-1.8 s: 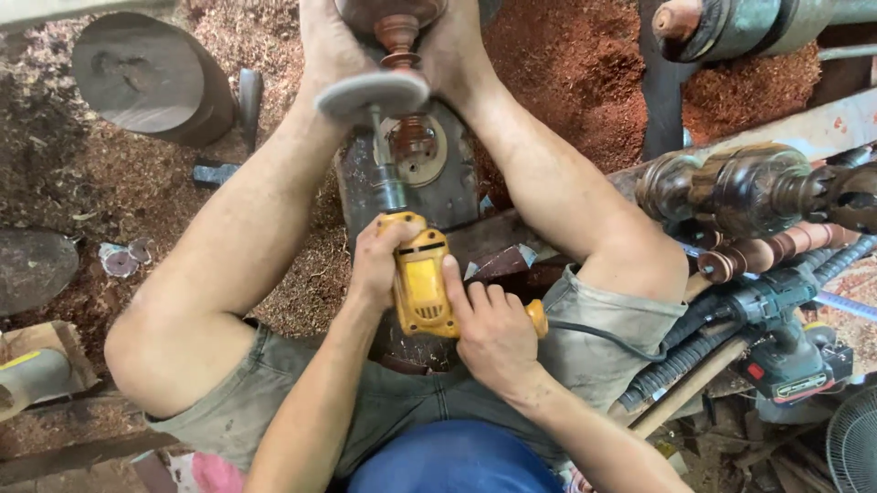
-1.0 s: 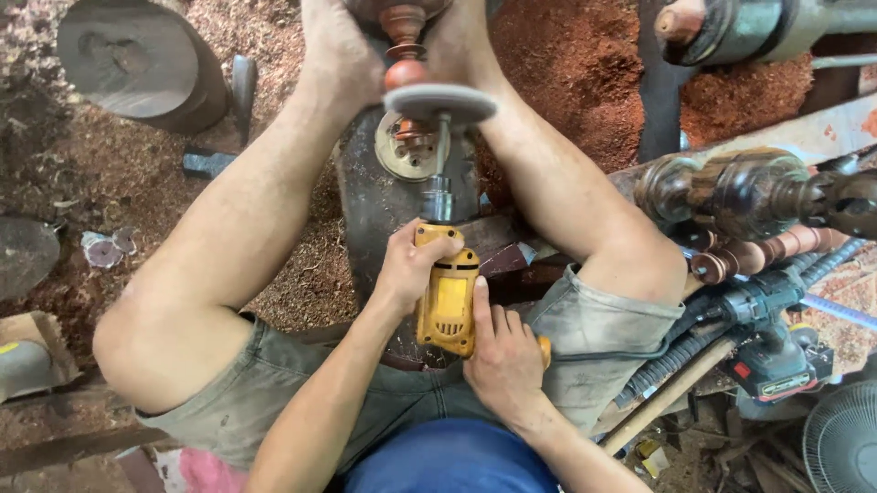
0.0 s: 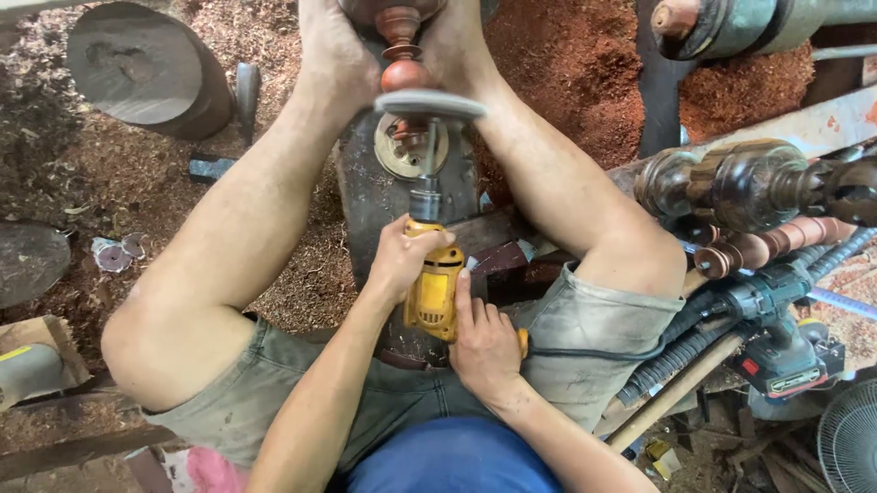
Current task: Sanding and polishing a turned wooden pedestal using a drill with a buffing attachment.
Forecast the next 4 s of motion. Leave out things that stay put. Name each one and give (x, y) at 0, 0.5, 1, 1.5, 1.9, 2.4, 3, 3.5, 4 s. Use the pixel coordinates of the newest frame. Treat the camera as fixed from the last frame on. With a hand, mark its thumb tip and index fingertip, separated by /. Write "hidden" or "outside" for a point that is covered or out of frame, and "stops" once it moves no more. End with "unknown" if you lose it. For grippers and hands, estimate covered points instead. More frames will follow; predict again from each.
yellow drill with buffing disc: (433, 263) (424, 271) (414, 279) (462, 274) (461, 263) (428, 274) (403, 275) (420, 276) (456, 265)
left hand: (448, 237)/(439, 228) (431, 247)/(428, 245) (415, 253)/(417, 257) (476, 244)/(466, 240) (477, 234)/(466, 232) (444, 246)/(433, 238) (408, 241)/(403, 239) (430, 246)/(420, 241) (472, 231)/(459, 230)
right hand: (462, 336)/(468, 270) (478, 355)/(461, 282) (478, 351)/(452, 282) (490, 359)/(501, 280) (483, 349)/(499, 271) (466, 362)/(468, 281) (461, 341)/(439, 271) (469, 352)/(457, 277) (494, 355)/(497, 268)

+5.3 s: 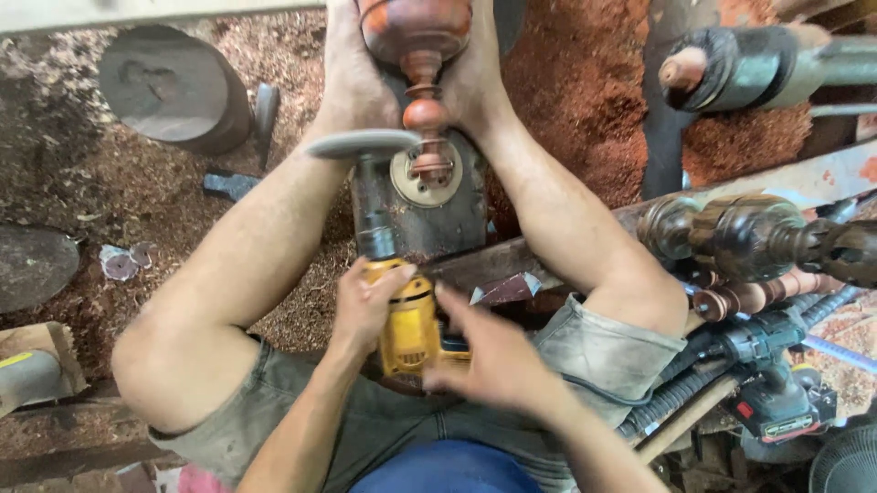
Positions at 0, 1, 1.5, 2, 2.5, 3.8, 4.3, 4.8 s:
yellow drill with buffing disc: (399, 294) (358, 297) (369, 265) (385, 144) (439, 155) (356, 150) (444, 143) (356, 155)
left hand: (409, 271)/(400, 266) (364, 268)/(355, 263) (369, 221)/(363, 218) (400, 98)/(389, 95) outside (371, 112)/(362, 105) (461, 97)/(423, 82) (371, 116)/(361, 114)
right hand: (440, 357)/(457, 268) (413, 115)/(428, 108) (394, 288)/(404, 185) (421, 218)/(432, 141) (432, 235)/(483, 161) (391, 219)/(399, 144) (417, 212)/(474, 150) (398, 219)/(399, 143)

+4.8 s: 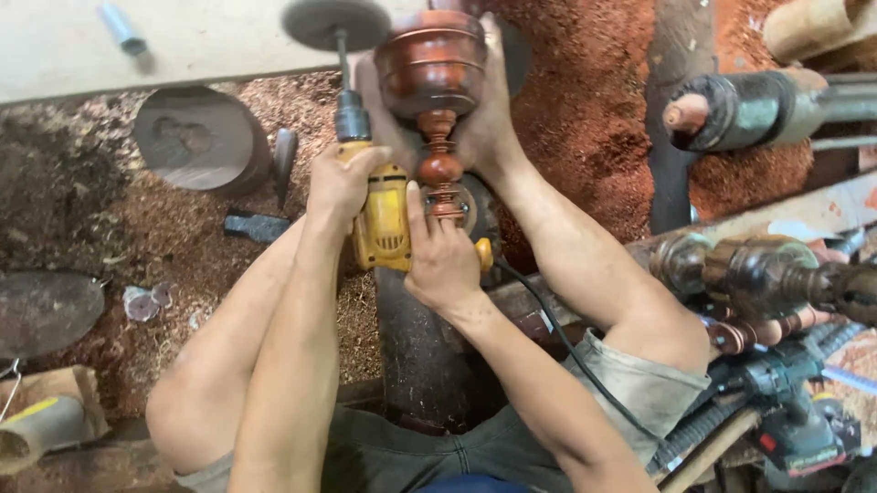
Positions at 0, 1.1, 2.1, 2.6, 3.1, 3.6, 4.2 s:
yellow drill with buffing disc: (375, 192) (387, 204) (388, 205) (481, 206) (392, 218) (462, 230) (423, 231)
left hand: (389, 153)/(379, 150) (393, 166)/(384, 151) (394, 164)/(386, 165) (363, 29)/(414, 18) (394, 185)/(394, 164) (482, 200)/(473, 189) (434, 206)/(432, 191)
right hand: (417, 251)/(419, 181) (427, 257)/(426, 193) (434, 272)/(427, 195) (492, 283)/(525, 206) (435, 286)/(435, 208) (443, 296)/(497, 237) (436, 284)/(464, 234)

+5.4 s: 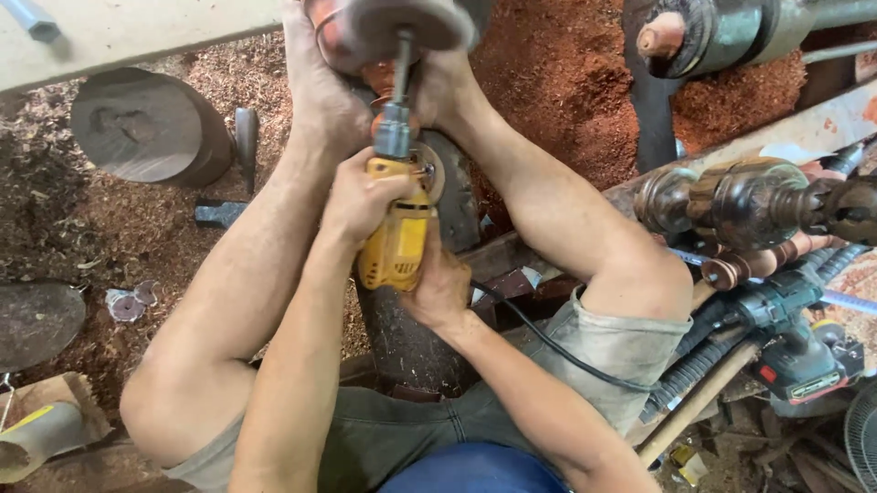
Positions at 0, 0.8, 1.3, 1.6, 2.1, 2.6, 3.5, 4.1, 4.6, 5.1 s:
yellow drill with buffing disc: (395, 212) (431, 201) (372, 210) (418, 194) (367, 192) (343, 178) (357, 213) (383, 220) (388, 221) (399, 220)
left hand: (411, 185)/(404, 168) (445, 164)/(436, 153) (371, 176)/(366, 162) (435, 158)/(422, 138) (367, 158)/(371, 144) (336, 146)/(336, 118) (313, 21)/outside outside (297, 8)/(343, 1) outside
right hand: (399, 268)/(432, 212) (419, 266)/(462, 203) (410, 261)/(416, 203) (418, 256)/(455, 194) (418, 249)/(412, 182) (401, 236)/(383, 162) (404, 266)/(404, 202) (389, 274)/(421, 224) (437, 275)/(427, 210) (425, 276)/(439, 219)

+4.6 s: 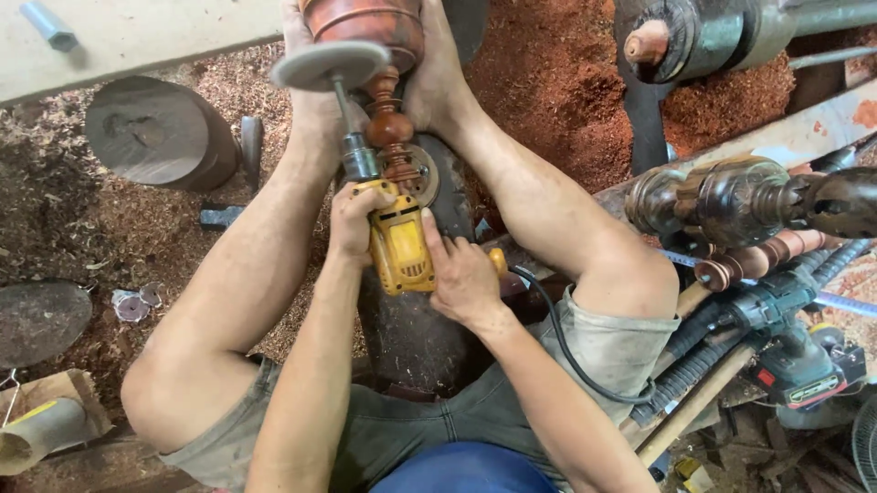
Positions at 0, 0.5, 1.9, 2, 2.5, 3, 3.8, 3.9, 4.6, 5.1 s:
yellow drill with buffing disc: (391, 223) (402, 222) (385, 235) (379, 235) (398, 233) (399, 251) (380, 244) (385, 247) (403, 261) (384, 256)
left hand: (305, 22)/(349, 14) (282, 12)/(350, 8) (297, 13)/(356, 2) (299, 12)/(349, 2) (350, 92)/(385, 76) (402, 231)/(404, 216) (368, 214)/(380, 205) (376, 216)/(384, 206) (413, 239)/(410, 221) (379, 237)/(382, 219)
right hand: (440, 277)/(429, 213) (428, 278)/(441, 221) (416, 297)/(427, 232) (414, 296)/(419, 230) (409, 293)/(435, 236) (424, 323)/(441, 255) (432, 313)/(420, 232) (433, 315)/(428, 238) (426, 330)/(447, 262) (424, 321)/(423, 253)

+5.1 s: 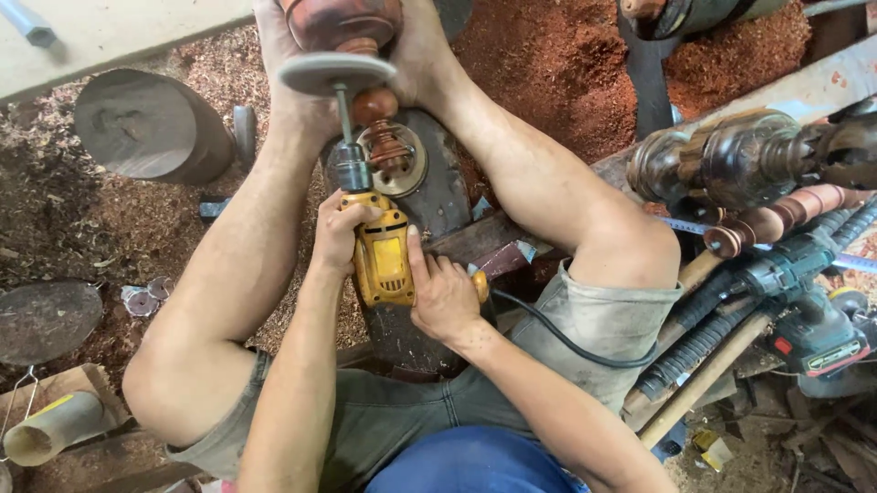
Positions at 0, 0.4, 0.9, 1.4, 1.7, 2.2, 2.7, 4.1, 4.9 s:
yellow drill with buffing disc: (378, 233) (385, 232) (395, 248) (399, 239) (399, 255) (389, 251) (372, 244) (409, 253) (390, 257)
left hand: (372, 213)/(375, 195) (373, 208)/(387, 199) (383, 222)/(399, 216) (391, 213)/(392, 206) (396, 231)/(394, 222) (390, 231)/(389, 219) (365, 215)/(374, 210) (409, 223)/(408, 216) (388, 232)/(396, 227)
right hand: (423, 298)/(417, 228) (442, 295)/(420, 219) (454, 316)/(434, 234) (441, 314)/(438, 233) (440, 327)/(441, 251) (435, 325)/(434, 251) (428, 307)/(407, 234) (451, 320)/(450, 247) (442, 321)/(425, 248)

